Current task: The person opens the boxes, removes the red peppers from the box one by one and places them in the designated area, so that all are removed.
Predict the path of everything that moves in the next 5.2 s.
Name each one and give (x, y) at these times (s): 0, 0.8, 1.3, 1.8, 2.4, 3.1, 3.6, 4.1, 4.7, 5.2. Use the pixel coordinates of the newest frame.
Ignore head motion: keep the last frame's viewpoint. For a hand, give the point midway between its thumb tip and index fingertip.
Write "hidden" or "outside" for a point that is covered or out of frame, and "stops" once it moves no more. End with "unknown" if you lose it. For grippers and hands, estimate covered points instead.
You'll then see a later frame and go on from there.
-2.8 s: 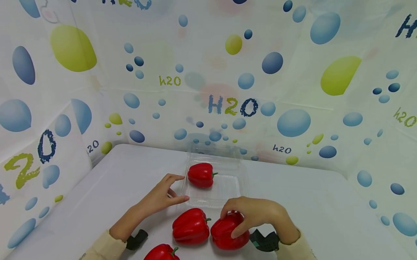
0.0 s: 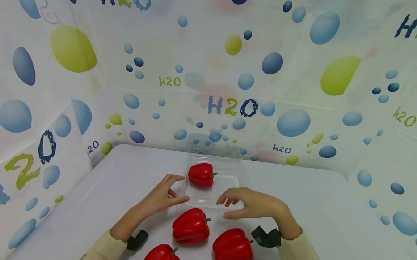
right hand: (216, 212) (216, 196) (215, 193) (214, 188) (210, 183) (209, 174) (204, 175) (205, 178) stops

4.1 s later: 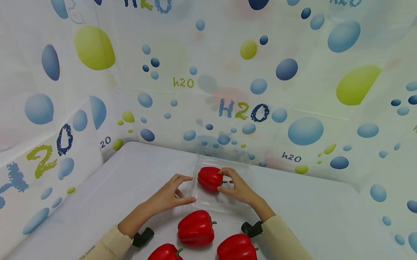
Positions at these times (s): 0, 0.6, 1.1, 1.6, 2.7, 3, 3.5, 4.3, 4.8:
red bell pepper: (210, 178) (211, 180) (211, 181) (212, 184) (214, 186) (215, 186) (220, 186) (226, 187) (229, 190)
right hand: (213, 181) (213, 181) (214, 181) (215, 182) (217, 187) (220, 187) (224, 187) (233, 187) (237, 190)

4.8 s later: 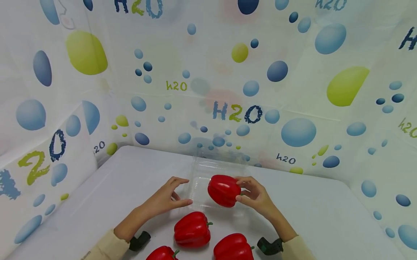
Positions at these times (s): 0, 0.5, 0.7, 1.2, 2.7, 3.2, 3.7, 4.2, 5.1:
red bell pepper: (224, 191) (228, 193) (228, 196) (229, 201) (229, 216) (229, 218) (230, 226) (228, 228) (226, 230)
right hand: (232, 190) (237, 192) (237, 194) (237, 198) (238, 210) (239, 212) (239, 216) (238, 220) (235, 224)

